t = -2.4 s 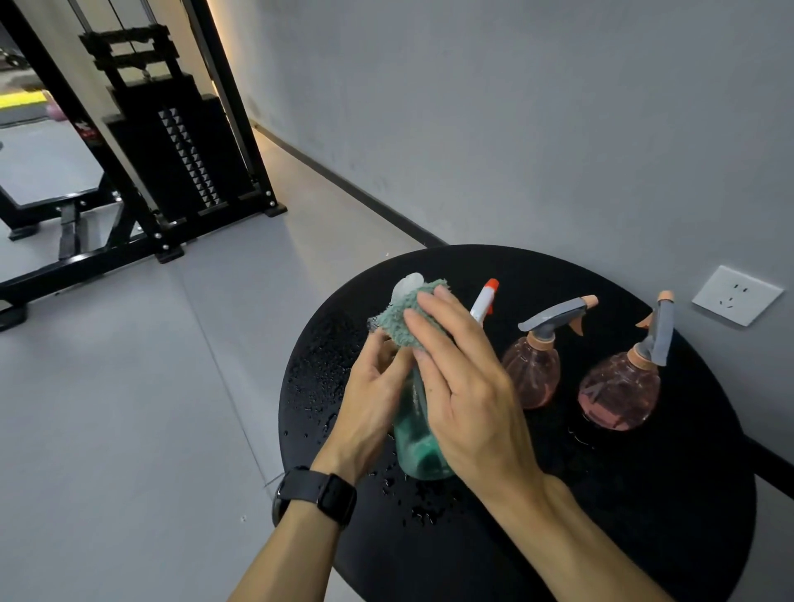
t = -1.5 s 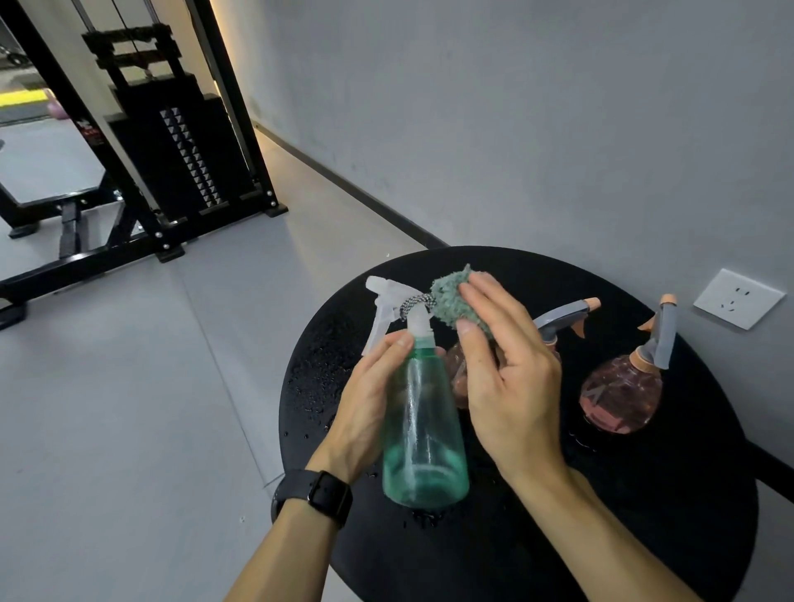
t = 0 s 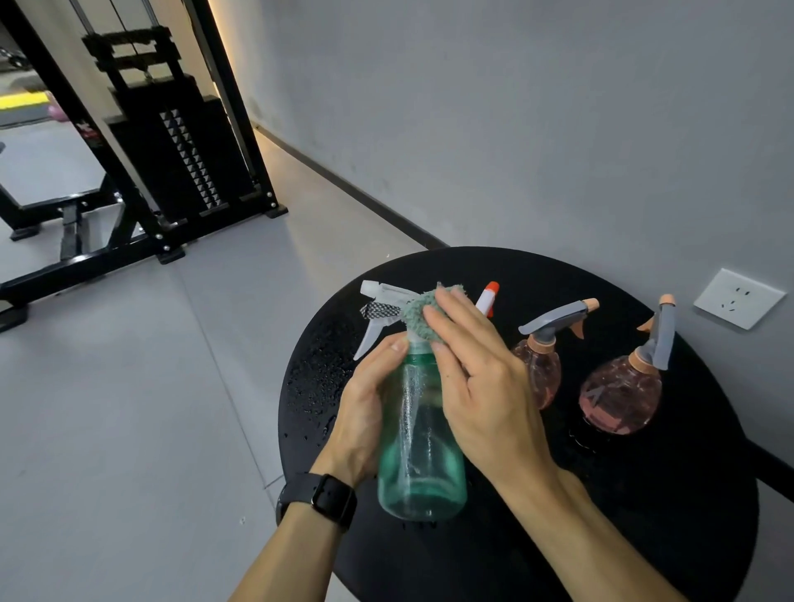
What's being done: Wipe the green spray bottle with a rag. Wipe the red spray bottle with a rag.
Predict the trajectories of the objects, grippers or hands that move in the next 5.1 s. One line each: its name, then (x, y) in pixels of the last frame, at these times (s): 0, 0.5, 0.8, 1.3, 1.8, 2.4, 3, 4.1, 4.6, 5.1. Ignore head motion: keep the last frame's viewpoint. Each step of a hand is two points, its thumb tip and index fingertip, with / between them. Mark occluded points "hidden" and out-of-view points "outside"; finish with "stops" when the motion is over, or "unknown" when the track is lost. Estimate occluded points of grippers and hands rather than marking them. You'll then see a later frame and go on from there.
green spray bottle with white trigger: (418, 412) (413, 415) (416, 405) (421, 388) (436, 390) (428, 378) (359, 372) (349, 381) stops
pink spray bottle with red and white trigger: (483, 310) (483, 310) (483, 310) (483, 310) (483, 310) (483, 310) (483, 310) (483, 310) (483, 310) (479, 359)
small green rag: (429, 315) (394, 317) (377, 344) (484, 295) (446, 333) (473, 309) (472, 310) (475, 315) (549, 294) (563, 299)
left hand: (410, 337)/(433, 337) (422, 360)/(436, 363) unknown
right hand: (440, 336)/(431, 301) (413, 345)/(405, 303) (397, 366)/(382, 328) (489, 318)/(498, 272) (471, 354)/(442, 322) (492, 331)/(479, 292) (489, 334)/(479, 296) (492, 337)/(482, 299) (564, 318)/(557, 282) (580, 322)/(575, 286)

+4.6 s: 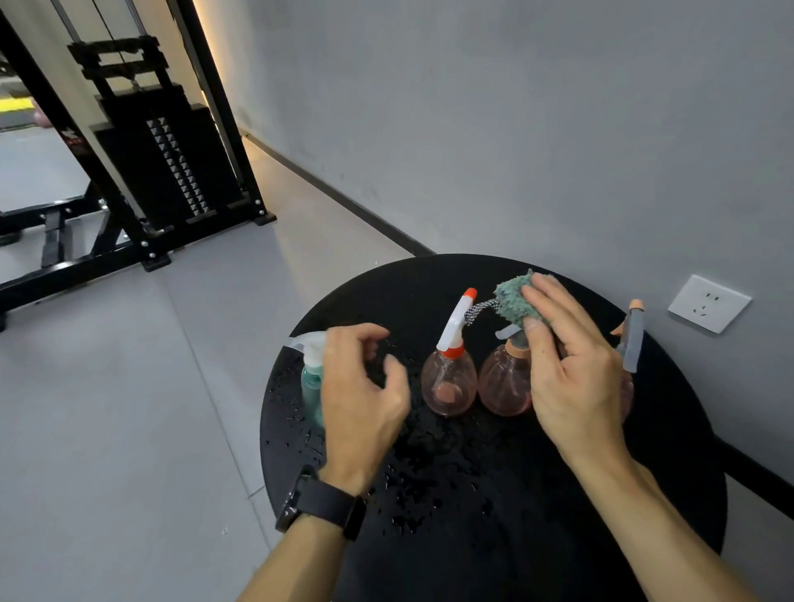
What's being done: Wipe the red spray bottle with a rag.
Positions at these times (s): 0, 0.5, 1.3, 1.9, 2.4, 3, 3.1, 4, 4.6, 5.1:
pink spray bottle with red and white trigger: (450, 366) (458, 364) (455, 375) (453, 361) (439, 359) (405, 342) (406, 340) (400, 341) (426, 350) (419, 340)
small green rag: (519, 299) (533, 304) (512, 322) (488, 319) (458, 294) (419, 371) (419, 384) (435, 344) (438, 328) (446, 316)
left hand: (389, 357)/(385, 334) (468, 355)/(432, 324) (443, 317)/(437, 320) (426, 325)/(452, 329) (394, 314)/(448, 325) (362, 310)/(413, 324) (361, 310)/(413, 322) (363, 307)/(432, 322) (389, 325)/(456, 334) (407, 317)/(449, 318)
right hand: (533, 323)/(526, 287) (549, 326)/(543, 291) (527, 343)/(517, 309) (498, 336)/(499, 296) (467, 310)/(463, 268) (434, 401)/(417, 365) (439, 416)/(419, 380) (447, 373)/(435, 328) (448, 356)/(444, 312) (455, 337)/(451, 295)

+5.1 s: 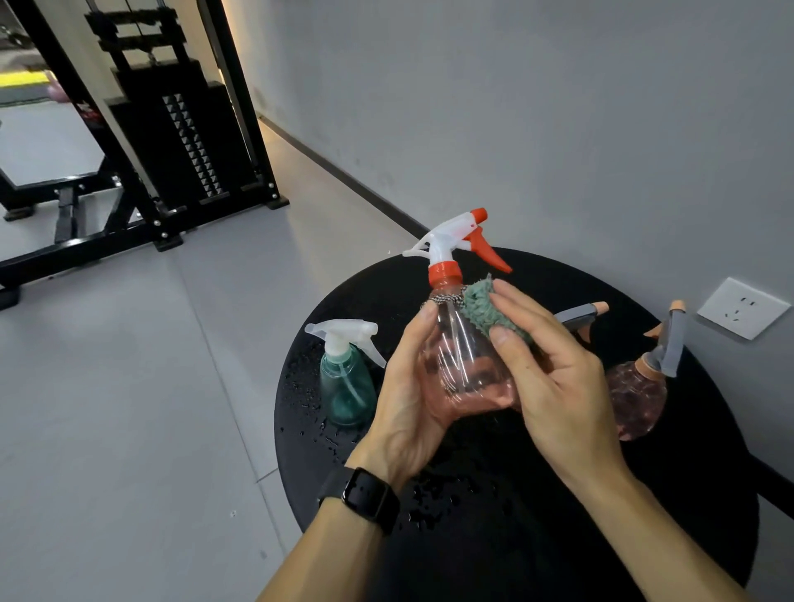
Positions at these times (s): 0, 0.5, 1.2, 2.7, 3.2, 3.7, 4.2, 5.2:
pink spray bottle with red and white trigger: (460, 333) (451, 317) (473, 341) (487, 342) (449, 318) (504, 330) (479, 330) (488, 319)
small green rag: (488, 309) (501, 346) (490, 302) (500, 296) (486, 337) (531, 291) (495, 313) (506, 282)
left hand: (444, 308)/(485, 311) (431, 296)/(471, 318) (491, 330)/(500, 326) (492, 336)/(497, 321) (456, 311)/(482, 314) (509, 339)/(503, 333) (482, 325)/(491, 318) (468, 310)/(507, 325)
right hand: (496, 331)/(494, 286) (513, 374)/(504, 327) (499, 324)/(494, 281) (507, 318)/(499, 279) (498, 361)/(490, 317) (534, 312)/(535, 270) (504, 337)/(500, 294) (511, 309)/(512, 265)

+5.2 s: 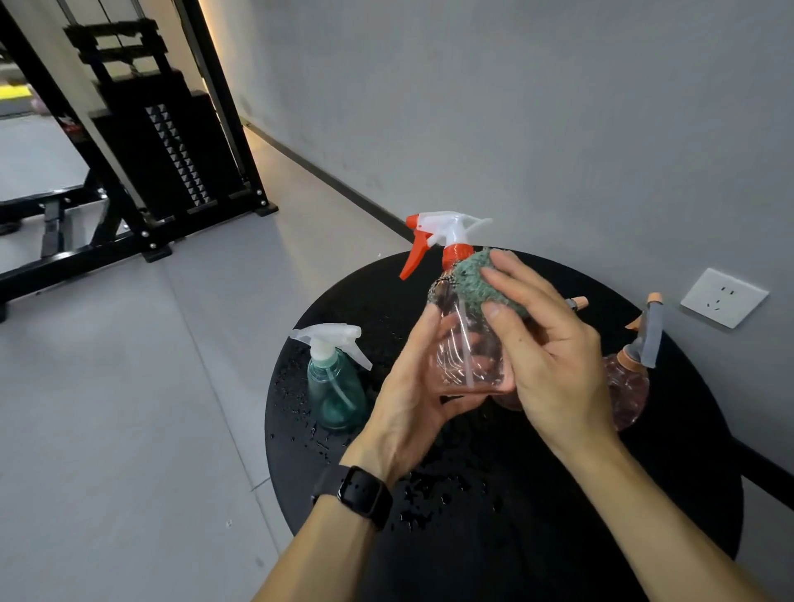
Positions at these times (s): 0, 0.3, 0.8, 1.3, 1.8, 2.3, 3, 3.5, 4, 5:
pink spray bottle with red and white trigger: (466, 318) (426, 308) (454, 323) (467, 358) (429, 337) (459, 350) (451, 337) (441, 337) (459, 365) (492, 411)
small green rag: (480, 282) (469, 312) (484, 310) (472, 308) (487, 343) (496, 316) (473, 334) (480, 338) (479, 349) (476, 308)
left hand: (445, 310)/(487, 324) (437, 310)/(442, 308) (449, 314)/(462, 321) (471, 336)/(483, 338) (429, 307)/(458, 312) (418, 310)/(499, 318) (430, 313)/(500, 330) (436, 319)/(476, 322) (445, 309)/(491, 331) (498, 354)/(521, 362)
right hand: (487, 308)/(485, 265) (474, 336)/(470, 295) (492, 337)/(489, 293) (483, 326)/(475, 288) (493, 366)/(486, 326) (501, 343)/(506, 299) (485, 367)/(478, 333) (494, 368)/(486, 330) (495, 374)/(482, 334) (487, 335)/(478, 298)

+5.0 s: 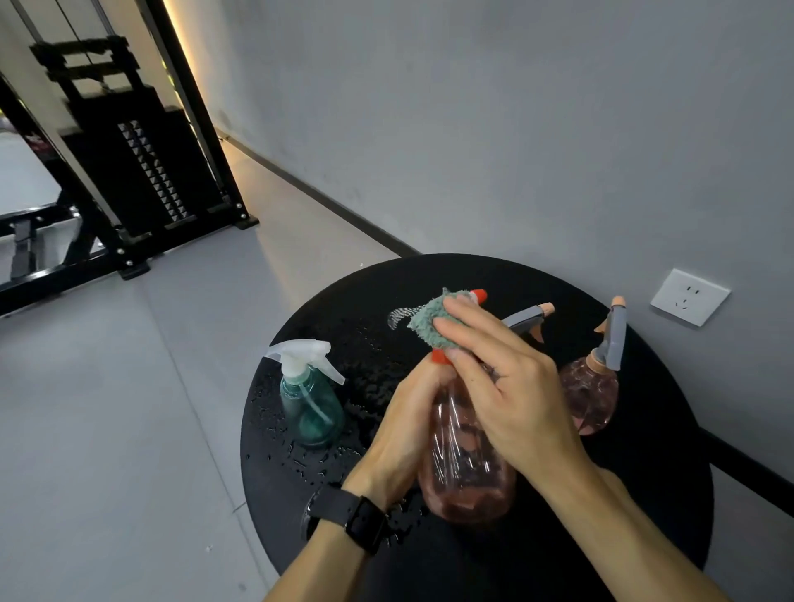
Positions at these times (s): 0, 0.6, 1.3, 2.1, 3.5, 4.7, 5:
pink spray bottle with red and white trigger: (459, 422) (459, 413) (437, 401) (436, 376) (432, 385) (442, 416) (442, 423)
small green rag: (438, 320) (486, 295) (474, 334) (525, 299) (486, 318) (490, 304) (440, 316)
left hand: (461, 365)/(487, 371) (464, 337)/(466, 349) (431, 336)/(451, 346) (463, 369)/(456, 346) (458, 376)/(460, 373) (436, 344)/(461, 349) (436, 346)/(461, 363)
right hand: (450, 346)/(440, 310) (502, 329)/(497, 293) (485, 366)/(478, 327) (536, 329)/(537, 296) (498, 346)/(489, 312) (500, 330)/(499, 289) (453, 351)/(447, 312)

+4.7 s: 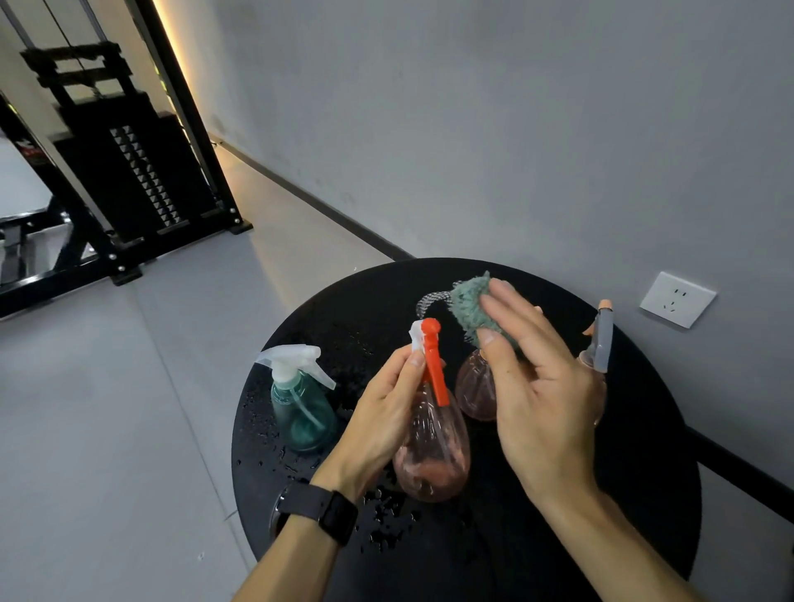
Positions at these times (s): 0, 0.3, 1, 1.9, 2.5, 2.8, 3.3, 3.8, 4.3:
pink spray bottle with red and white trigger: (431, 420) (431, 427) (418, 420) (428, 447) (429, 422) (446, 429) (438, 427) (422, 420) (400, 405)
small green rag: (476, 308) (427, 320) (426, 362) (408, 351) (450, 342) (448, 329) (436, 366) (443, 358) (446, 357)
left hand: (425, 348)/(450, 353) (425, 350)/(450, 366) (400, 332)/(435, 352) (418, 368)/(441, 363) (407, 344)/(433, 350) (431, 348)/(460, 353) (428, 348)/(453, 349) (421, 347)/(436, 348) (400, 373)/(404, 349)
right hand: (486, 334)/(485, 294) (441, 355)/(434, 317) (449, 386)/(429, 351) (420, 376)/(405, 342) (467, 370)/(458, 332) (458, 359)/(458, 316) (448, 384)/(436, 349) (456, 378)/(447, 342) (462, 377)/(452, 343)

